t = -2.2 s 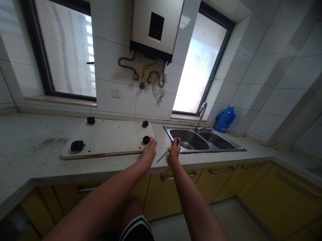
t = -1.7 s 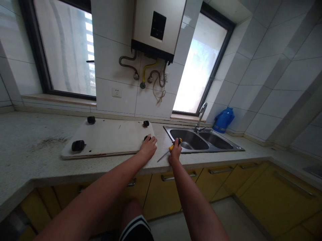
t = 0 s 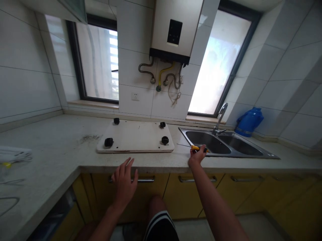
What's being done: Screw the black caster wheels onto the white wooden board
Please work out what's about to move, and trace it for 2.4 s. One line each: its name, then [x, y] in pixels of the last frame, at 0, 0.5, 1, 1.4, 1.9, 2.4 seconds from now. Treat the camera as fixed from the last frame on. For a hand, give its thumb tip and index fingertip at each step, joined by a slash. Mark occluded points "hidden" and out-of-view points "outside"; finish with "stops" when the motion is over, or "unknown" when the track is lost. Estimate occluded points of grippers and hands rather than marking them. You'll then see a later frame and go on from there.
yellow and black screwdriver: [194, 148] [187, 143] [176, 142] [181, 147] stops
left hand: [134, 169]/[134, 159] [115, 143]/[109, 132] [113, 145]/[107, 134] [113, 145]/[108, 135] [113, 145]/[106, 135] [113, 144]/[106, 135]
right hand: [205, 144]/[202, 148] [184, 144]/[189, 143] [177, 145]/[173, 142] [162, 144]/[165, 138] stops

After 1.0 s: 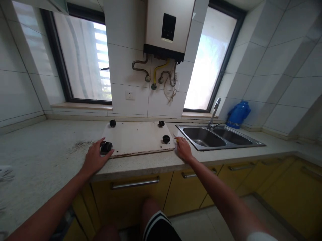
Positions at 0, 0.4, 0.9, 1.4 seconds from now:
right hand: [178, 143]/[174, 140] [163, 143]/[165, 137] stops

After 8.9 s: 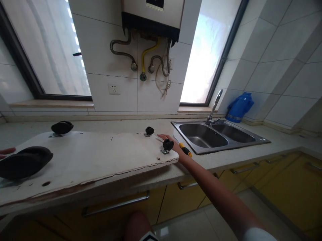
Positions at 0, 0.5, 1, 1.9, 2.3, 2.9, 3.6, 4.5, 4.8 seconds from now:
white wooden board: [101, 157] [107, 150] [125, 130] [125, 149] [127, 147] [133, 142] [130, 138] [145, 138] [145, 138]
black caster wheel: [168, 145] [173, 133] [191, 125] hidden hidden hidden hidden hidden hidden
right hand: [161, 149]/[157, 137] [163, 140]/[163, 138] [174, 139]/[176, 140] [161, 139]/[161, 145] [163, 139]/[162, 143] [146, 151]/[143, 152] [185, 151]/[181, 146] [182, 150]/[181, 146] [182, 150]/[181, 147]

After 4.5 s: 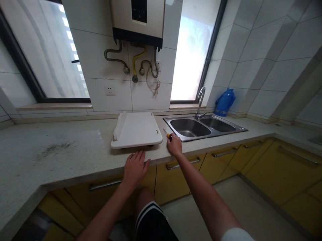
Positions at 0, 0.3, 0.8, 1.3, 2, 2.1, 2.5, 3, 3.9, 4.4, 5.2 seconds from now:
white wooden board: [137, 129] [137, 129] [142, 126] [145, 124] [125, 131] [121, 132] [116, 132] stops
left hand: [147, 159]/[146, 152] [147, 159]/[148, 152] [146, 141]/[148, 135] [148, 134]/[153, 128] [117, 146]/[131, 136] [113, 147]/[127, 138] [109, 147]/[122, 136] [126, 158]/[126, 155] [131, 157]/[135, 155] [131, 159]/[135, 158] [27, 171]/[33, 169]
right hand: [169, 139]/[169, 137] [169, 139]/[169, 137] [170, 138]/[169, 137] [172, 138]/[170, 137] [171, 139]/[169, 137] [170, 139]/[168, 137] [151, 144]/[152, 143] [145, 149]/[142, 149] [143, 150]/[141, 150] [148, 146]/[147, 146] [49, 161]/[46, 157]

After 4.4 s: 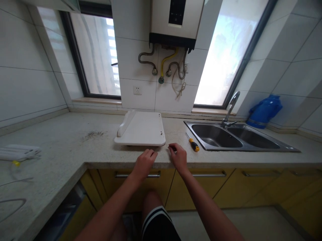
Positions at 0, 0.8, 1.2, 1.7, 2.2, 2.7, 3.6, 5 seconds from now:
black caster wheel: hidden hidden hidden hidden hidden hidden [167, 139] [154, 147]
left hand: [153, 157]/[156, 156] [77, 148]/[79, 148] [106, 145]/[111, 139] [143, 144]/[150, 133] [143, 140]/[149, 132] [145, 138]/[151, 130] [146, 137]/[152, 130] [149, 152]/[150, 143]
right hand: [170, 147]/[168, 147] [91, 144]/[89, 140] [156, 140]/[156, 138] [168, 135]/[167, 135] [165, 139]/[161, 138] [159, 142]/[158, 137] [161, 142]/[161, 135] [150, 151]/[156, 144]

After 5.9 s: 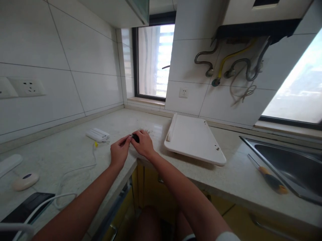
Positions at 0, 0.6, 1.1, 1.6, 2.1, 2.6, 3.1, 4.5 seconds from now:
white wooden board: [193, 137] [193, 137] [193, 137] [193, 137] [193, 137] [194, 135] [200, 135] outside
black caster wheel: [135, 138] [133, 141] [137, 134] [110, 139] [118, 142] stops
left hand: [131, 137]/[131, 136] [129, 139]/[129, 137] [128, 136]/[125, 132] [117, 137]/[111, 133] [130, 140]/[125, 135] [187, 149]/[194, 145] [193, 145]/[201, 144] [193, 158]/[188, 154]
right hand: [130, 138]/[131, 137] [130, 140]/[131, 138] [133, 135]/[139, 129] [132, 148]/[134, 139] [231, 161]/[228, 156] [227, 148]/[220, 146] [271, 157]/[259, 147] unknown

